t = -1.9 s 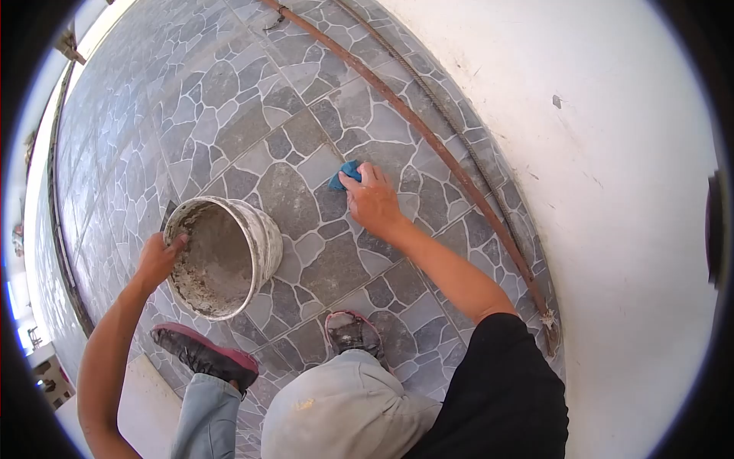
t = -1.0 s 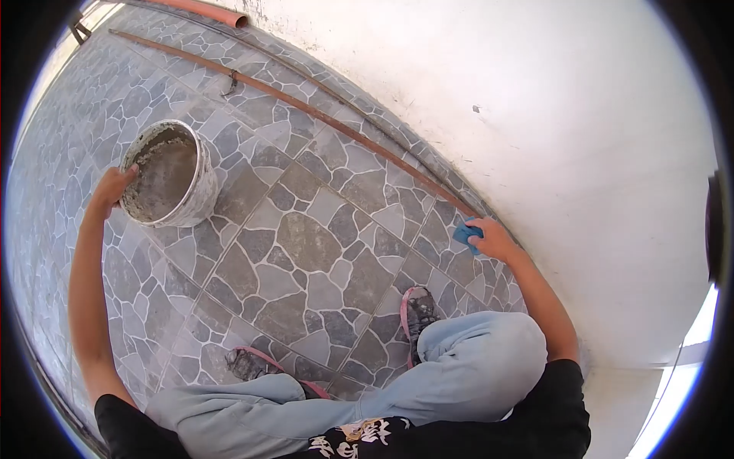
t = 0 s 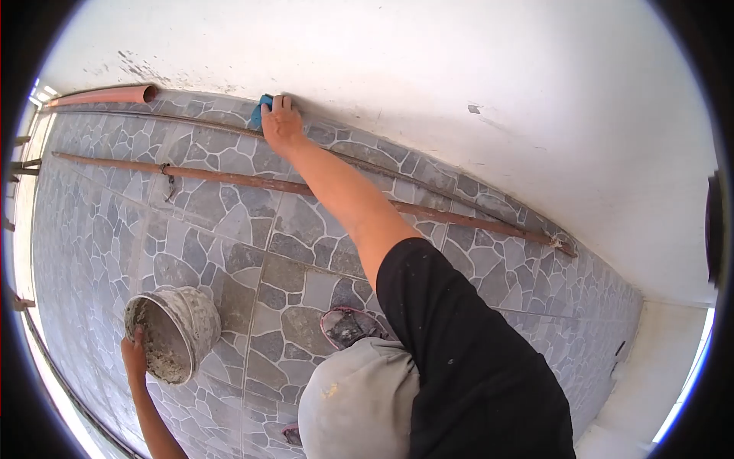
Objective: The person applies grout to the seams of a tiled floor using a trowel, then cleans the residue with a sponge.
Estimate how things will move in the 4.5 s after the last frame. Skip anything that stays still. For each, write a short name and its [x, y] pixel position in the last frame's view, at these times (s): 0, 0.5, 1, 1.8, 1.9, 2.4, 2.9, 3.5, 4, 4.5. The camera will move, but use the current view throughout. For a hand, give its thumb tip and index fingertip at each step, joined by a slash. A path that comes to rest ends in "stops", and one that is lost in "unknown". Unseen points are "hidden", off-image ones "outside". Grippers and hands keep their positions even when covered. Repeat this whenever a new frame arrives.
blue sponge: [262, 111] [386, 147] [308, 124] [302, 114] [311, 120] [406, 155] [420, 160] [312, 125] [292, 121] [323, 135]
right hand: [265, 119]/[267, 109] [392, 156]/[395, 149] [316, 129]/[314, 124] [298, 128]/[296, 120] [314, 134]/[312, 127] [412, 164]/[403, 152] [430, 175]/[421, 159] [318, 129]/[313, 127] [298, 126]/[297, 122] [325, 141]/[321, 134]

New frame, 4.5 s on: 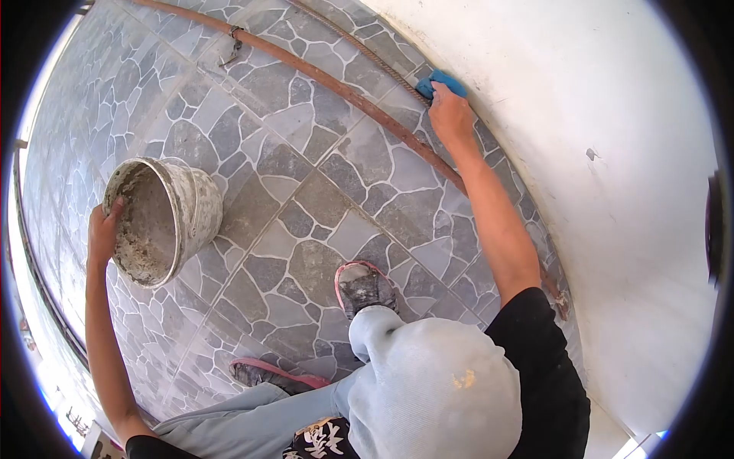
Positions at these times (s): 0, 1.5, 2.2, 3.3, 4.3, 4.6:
blue sponge: [439, 85] [402, 76] [419, 62] [393, 90] [376, 71] [346, 137]
long rusty brown pipe: [361, 103] [361, 103] [361, 103] [361, 102] [314, 158] [314, 158]
right hand: [440, 92]/[436, 83] [404, 86]/[400, 78] [416, 71]/[412, 65] [404, 91]/[403, 81] [386, 76]/[380, 70] [354, 149]/[351, 143]

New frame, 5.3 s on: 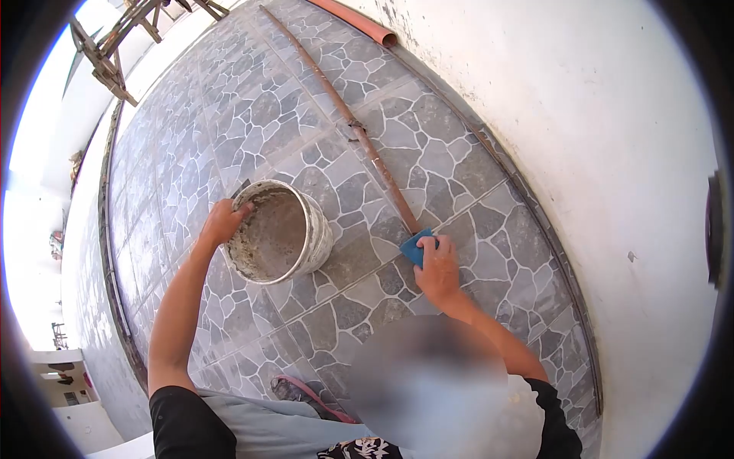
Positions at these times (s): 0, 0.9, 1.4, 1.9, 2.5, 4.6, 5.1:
white grout bucket: [278, 232] [277, 235] [278, 234] [353, 275] [272, 229] hidden hidden
blue sponge: [417, 247] [408, 247] [460, 204] [453, 218] [374, 300] stops
long rusty brown pipe: [407, 218] [498, 201] [498, 201] [498, 201] [498, 201] hidden hidden
left hand: [249, 206]/[237, 211] [249, 203]/[238, 211] [248, 206]/[238, 213] [423, 218]/[401, 221] [248, 201]/[247, 206] unknown
right hand: [415, 261]/[419, 243] [411, 260]/[409, 254] [465, 212]/[464, 205] [450, 231]/[453, 226] [453, 235]/[456, 231] unknown

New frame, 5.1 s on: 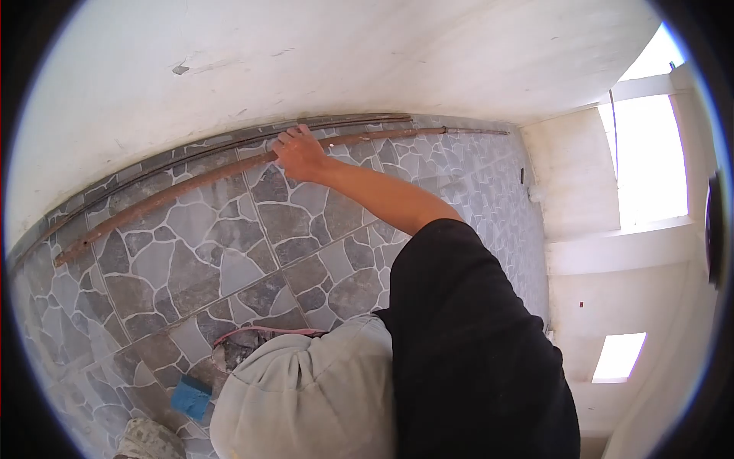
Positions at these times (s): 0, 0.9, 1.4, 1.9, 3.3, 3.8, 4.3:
long rusty brown pipe: hidden [362, 161] [379, 149] stops
long thin metal rods: [189, 158] [189, 158] [107, 180] [143, 187] [173, 179] [190, 168] [83, 219]

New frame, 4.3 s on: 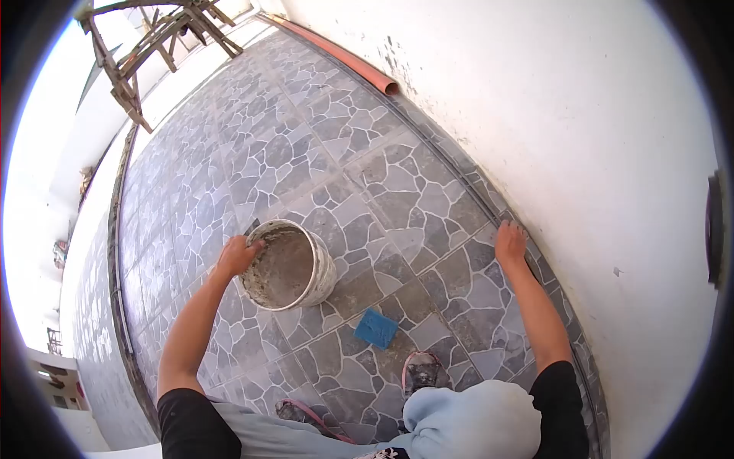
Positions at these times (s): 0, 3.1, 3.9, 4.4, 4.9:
blue sponge: [376, 328] [376, 328] [376, 328] [406, 287] [488, 205]
long thin metal rods: [487, 210] [556, 327] [465, 202] stops
left hand: [261, 243]/[251, 249] [262, 237]/[269, 237] [257, 238]/[247, 244] stops
right hand: [499, 232]/[505, 227] [575, 387]/[581, 379] [554, 332]/[555, 324] [409, 295]/[418, 266] [492, 205]/[488, 195]

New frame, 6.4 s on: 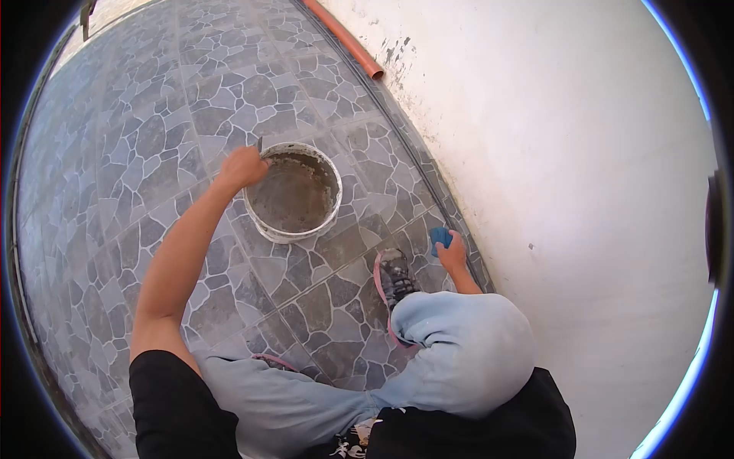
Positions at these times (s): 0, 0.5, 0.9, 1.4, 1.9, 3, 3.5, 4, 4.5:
blue sponge: [440, 239] [408, 206] [356, 97] [315, 86] [314, 105] [331, 143] [395, 239] [381, 220] [313, 105]
metal trowel: [259, 146] [247, 150] stops
left hand: [269, 162]/[252, 164] [258, 165]/[244, 176] [255, 165]/[248, 170] [251, 167]/[243, 173] [252, 168]/[243, 168] [253, 169]/[237, 171] [253, 170]/[236, 170] [254, 168]/[239, 169] [256, 165]/[248, 170]
right hand: [436, 246]/[448, 232] [402, 207]/[414, 203] [362, 105]/[358, 87] [323, 92]/[321, 80] [321, 115]/[322, 106] [338, 144]/[336, 138] [398, 237]/[387, 228] [386, 219]/[377, 211] [319, 109]/[318, 103]

